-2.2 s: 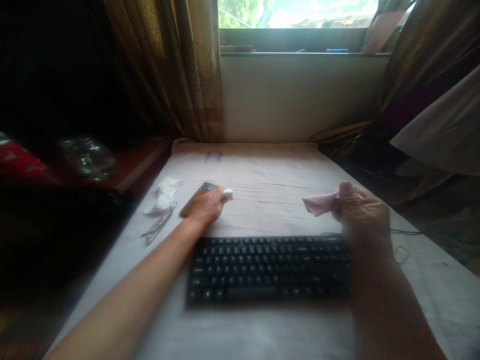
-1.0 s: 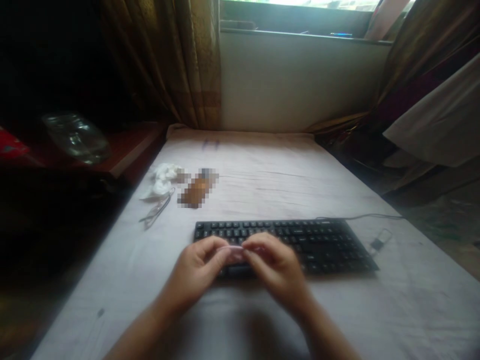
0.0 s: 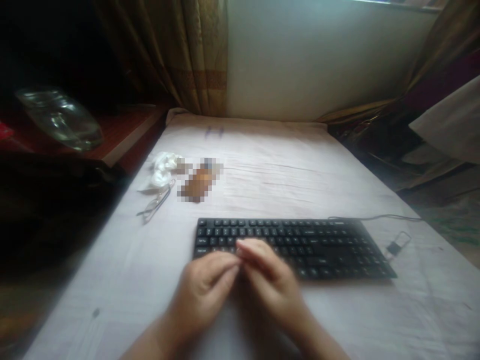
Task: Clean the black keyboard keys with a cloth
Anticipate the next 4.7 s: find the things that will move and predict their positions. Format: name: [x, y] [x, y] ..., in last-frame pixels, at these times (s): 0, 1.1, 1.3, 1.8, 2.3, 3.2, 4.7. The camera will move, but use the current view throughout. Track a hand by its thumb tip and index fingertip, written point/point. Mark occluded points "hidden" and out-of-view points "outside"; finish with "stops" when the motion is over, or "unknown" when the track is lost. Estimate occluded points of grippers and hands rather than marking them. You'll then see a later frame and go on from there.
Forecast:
small pink cloth: [239, 250] hidden hidden hidden hidden hidden [230, 226]
left hand: [233, 270]/[246, 265] [195, 229]/[199, 224] stops
right hand: [248, 263]/[238, 246] [210, 213]/[206, 218] [206, 214]/[202, 219] [231, 215]/[225, 221] [214, 214]/[210, 217] [212, 226]/[209, 229] [237, 230]/[230, 230]

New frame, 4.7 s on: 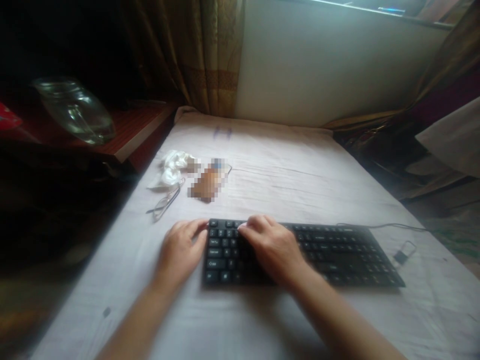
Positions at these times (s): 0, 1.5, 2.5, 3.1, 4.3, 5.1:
small pink cloth: [241, 227] [296, 228] [296, 230] [319, 230] [332, 227] [341, 237]
right hand: [249, 232]/[241, 231] [314, 235]/[295, 230] [310, 236]/[293, 231] [334, 239]/[317, 231] [346, 237]/[328, 231] [354, 248]/[336, 241]

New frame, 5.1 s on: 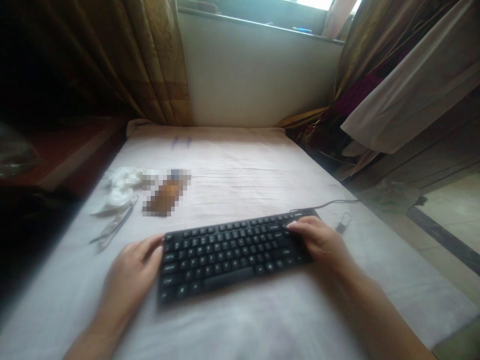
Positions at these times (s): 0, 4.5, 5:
black keycap puller with wire loop: [343, 224] [167, 213] [126, 234]
left hand: [160, 245]/[164, 239] [138, 242]/[144, 239] [99, 239]/[104, 233]
right hand: [303, 231]/[289, 229] [176, 188]/[177, 199] [127, 214]/[138, 209]

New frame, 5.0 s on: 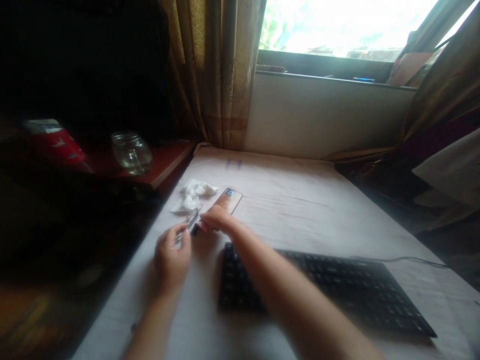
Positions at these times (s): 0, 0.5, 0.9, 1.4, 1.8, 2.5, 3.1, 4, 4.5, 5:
small pink cloth: hidden [248, 229] [331, 246] [289, 253] [290, 259] [333, 265] [339, 271] [349, 279] [377, 275] [357, 279]
left hand: [185, 230]/[185, 226] [189, 233]/[188, 226] [184, 233]/[183, 226] [233, 248]/[232, 240] [236, 250]/[234, 242] stops
right hand: [196, 215]/[201, 213] [246, 215]/[248, 227] [325, 251]/[316, 239] [296, 263]/[285, 259] [301, 269]/[286, 262] [345, 273]/[330, 267] [345, 269]/[330, 264] [348, 274]/[347, 283] [367, 269]/[366, 274] [356, 278]/[350, 279]

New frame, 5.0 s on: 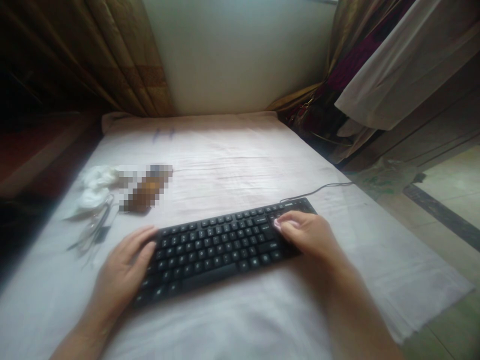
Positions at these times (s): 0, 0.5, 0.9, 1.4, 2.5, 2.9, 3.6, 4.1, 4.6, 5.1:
small pink cloth: [281, 224] [286, 213] [283, 218] [300, 215] [296, 223] [296, 226] [275, 238] [279, 241] [290, 232] [296, 242]
left hand: [152, 245]/[156, 232] [150, 236]/[155, 227] [151, 225]/[162, 224] [151, 226]/[161, 225] [150, 225]/[157, 224] [151, 225]/[157, 224] [136, 225]/[143, 217] [140, 233]/[151, 221] [143, 235]/[153, 230] [142, 235]/[152, 230]
right hand: [279, 223]/[276, 225] [284, 212]/[281, 213] [283, 218]/[283, 218] [299, 213]/[299, 216] [298, 223]/[292, 227] [298, 230]/[292, 226] [280, 239]/[273, 242] [285, 243]/[278, 245] [298, 235]/[291, 234] [303, 246]/[295, 248]

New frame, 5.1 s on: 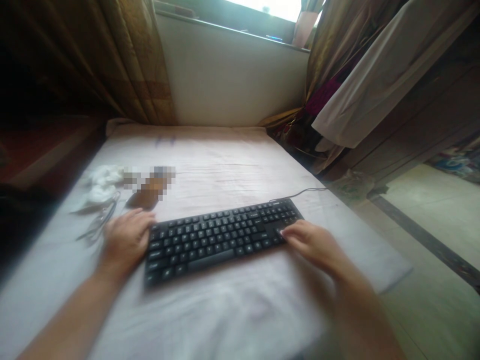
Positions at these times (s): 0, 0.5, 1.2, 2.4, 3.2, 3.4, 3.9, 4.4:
small pink cloth: [283, 233] [273, 233] [268, 231] [267, 233] [271, 222] [265, 231] [269, 219] [256, 223]
right hand: [288, 236]/[282, 238] [277, 234]/[272, 236] [272, 234]/[267, 234] [271, 235]/[266, 237] [274, 226]/[268, 225] [269, 233]/[263, 235] [268, 222]/[264, 223] [260, 226]/[255, 227]

